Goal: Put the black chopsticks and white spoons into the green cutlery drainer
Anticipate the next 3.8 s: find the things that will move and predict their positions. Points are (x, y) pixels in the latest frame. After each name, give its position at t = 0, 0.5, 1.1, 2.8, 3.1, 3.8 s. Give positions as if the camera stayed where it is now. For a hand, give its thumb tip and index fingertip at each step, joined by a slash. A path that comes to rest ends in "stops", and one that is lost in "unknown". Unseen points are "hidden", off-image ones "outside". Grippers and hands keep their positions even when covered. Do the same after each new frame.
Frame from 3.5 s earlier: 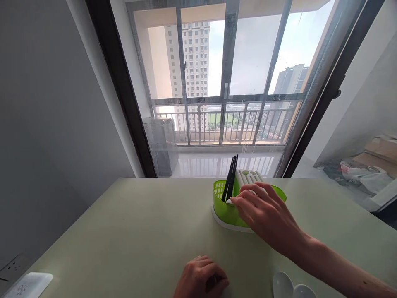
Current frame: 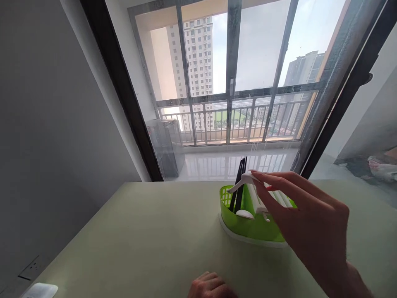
white spoon: (243, 180) (231, 191) hidden (247, 212) stops
white spoon: hidden hidden hidden outside (302, 200) (268, 191)
right hand: (257, 183)/(252, 177) (235, 193)/(230, 192) (230, 206)/(227, 211) (311, 268)/(291, 262) (298, 225)/(281, 190) (292, 199)/(264, 179)

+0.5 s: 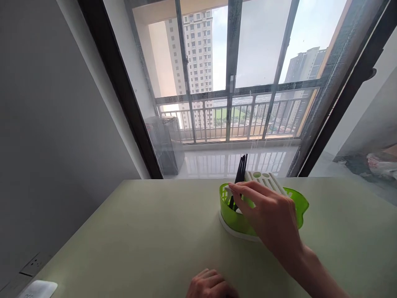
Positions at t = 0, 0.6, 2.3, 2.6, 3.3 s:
white spoon: (230, 189) hidden (246, 210) stops
white spoon: hidden hidden outside (298, 197) (266, 189)
right hand: (234, 191)/(229, 190) (229, 204)/(226, 208) (313, 269)/(292, 263) (299, 225)/(282, 188) (293, 197)/(264, 177)

